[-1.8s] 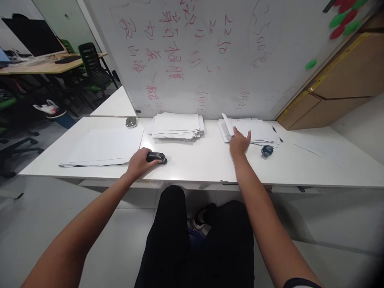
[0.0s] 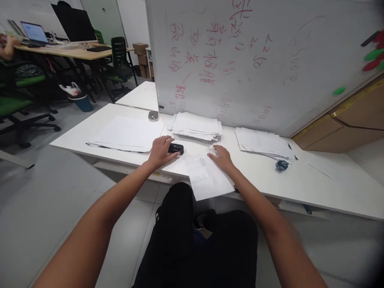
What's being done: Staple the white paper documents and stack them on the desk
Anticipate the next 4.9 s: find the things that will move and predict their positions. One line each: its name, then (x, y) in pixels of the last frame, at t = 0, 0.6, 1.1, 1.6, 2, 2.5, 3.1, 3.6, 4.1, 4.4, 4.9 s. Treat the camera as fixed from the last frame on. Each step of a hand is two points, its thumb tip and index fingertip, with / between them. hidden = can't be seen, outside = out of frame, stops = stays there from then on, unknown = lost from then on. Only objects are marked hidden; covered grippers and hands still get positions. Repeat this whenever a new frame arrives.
white paper set with oval stamp: (207, 174) (208, 173) (208, 173) (209, 172) (208, 173) (208, 172) (208, 172) (209, 173) (216, 182) (223, 182) (237, 167)
left hand: (178, 152)/(174, 142) (198, 173)/(200, 164) (198, 173)/(200, 164) (198, 173)/(200, 164) (198, 173)/(200, 163) (198, 173)/(200, 163) (198, 172)/(200, 164) (198, 172)/(200, 164) (208, 183)/(208, 169) (206, 180)/(207, 169) (178, 153)/(174, 146)
right hand: (209, 154)/(212, 147) (212, 149)/(210, 148) (214, 148)/(211, 147) (211, 148)/(209, 148) (213, 147)/(210, 148) (211, 148)/(209, 149) (213, 147)/(211, 147) (217, 144)/(214, 145) (227, 198)/(226, 192) (232, 187)/(231, 188) (245, 177)/(246, 177)

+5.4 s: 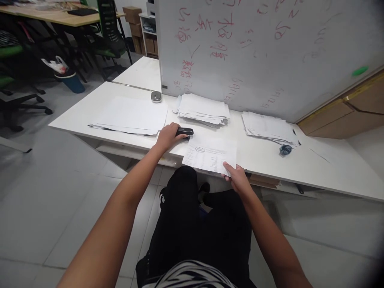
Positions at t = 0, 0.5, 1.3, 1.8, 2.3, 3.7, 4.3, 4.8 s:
white paper set with oval stamp: (211, 154) (213, 154) (206, 154) (204, 154) (226, 162) (205, 106) stops
left hand: (186, 135)/(180, 130) (186, 136)/(180, 131) (183, 129)/(182, 133) stops
right hand: (222, 162)/(222, 164) (225, 162)/(225, 164) (218, 159)/(217, 162) (217, 159)/(216, 164) (243, 170)/(241, 178) (251, 127)/(260, 122) (260, 129)/(256, 130) (254, 129)/(252, 129)

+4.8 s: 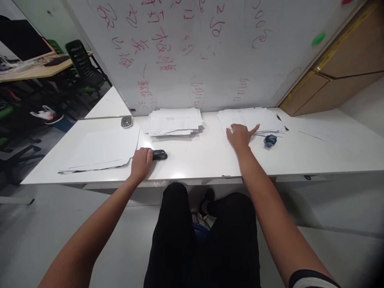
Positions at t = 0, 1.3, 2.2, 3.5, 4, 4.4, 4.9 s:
black stapler: (156, 155) (157, 155) (143, 161) (143, 161) (143, 161) (143, 161) (156, 153)
white printed paper set: (250, 120) (231, 124) (183, 185) (184, 150) (185, 150) (190, 159) (207, 184)
left hand: (151, 150)/(153, 154) (151, 150)/(154, 154) (157, 200)/(171, 195) (153, 166)/(159, 159) (158, 164)/(160, 159) (158, 169)/(163, 163) (153, 153)/(152, 150)
right hand: (230, 129)/(229, 129) (247, 117)/(242, 128) (171, 223)/(165, 224) (200, 164)/(205, 149) (200, 166)/(201, 159) (206, 173)/(207, 168) (215, 184)/(218, 181)

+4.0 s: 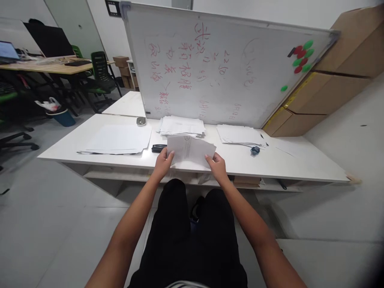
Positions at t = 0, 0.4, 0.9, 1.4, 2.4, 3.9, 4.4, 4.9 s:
black stapler: (161, 148) (161, 148) (168, 148) (170, 148) (169, 153) stops
white printed paper set: (191, 150) (195, 155) (202, 175) (195, 170) (190, 165) (206, 169) (197, 120) (184, 125)
left hand: (173, 153)/(174, 150) (174, 155)/(176, 153) (166, 147)/(164, 146) (169, 148)/(167, 148) (181, 134)/(176, 127) (166, 140)/(166, 150) stops
right hand: (206, 157)/(206, 155) (210, 162)/(210, 161) (215, 175)/(216, 176) (207, 170)/(209, 170) (207, 163)/(204, 165) (221, 169)/(222, 170) (211, 120)/(212, 122) (217, 129)/(225, 122)

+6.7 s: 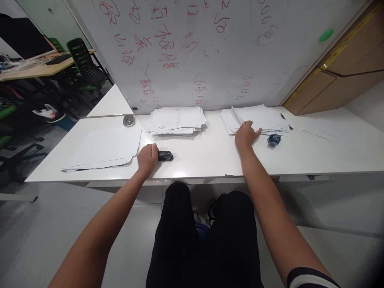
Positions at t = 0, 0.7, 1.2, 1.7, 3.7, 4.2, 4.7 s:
white printed paper set: (249, 118) (234, 119) (228, 181) (226, 190) (259, 183) (192, 218) (200, 272)
left hand: (154, 145)/(157, 154) (154, 145)/(156, 155) (172, 166)/(173, 162) (204, 187)/(206, 191) (223, 154)/(225, 152) (195, 224)/(201, 227) (199, 248)/(204, 218)
right hand: (245, 125)/(242, 124) (257, 132)/(254, 125) (264, 178)/(259, 175) (263, 179)/(260, 176) (254, 216)/(255, 212) (189, 246)/(188, 245) (238, 238)/(270, 227)

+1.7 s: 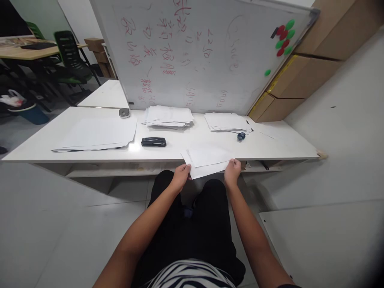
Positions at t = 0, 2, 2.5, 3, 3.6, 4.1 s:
white printed paper set: (208, 161) (229, 159) (185, 171) (194, 165) (190, 119) (199, 125)
left hand: (192, 163)/(193, 168) (207, 135)/(208, 137) (187, 181)/(190, 187) (192, 182)/(194, 170) (182, 125)/(179, 127) (187, 138)/(182, 134)
right hand: (234, 159)/(232, 160) (226, 179)/(227, 175) (181, 198)/(180, 199) (215, 187)/(233, 172) (200, 128)/(201, 127) (209, 129)/(207, 130)

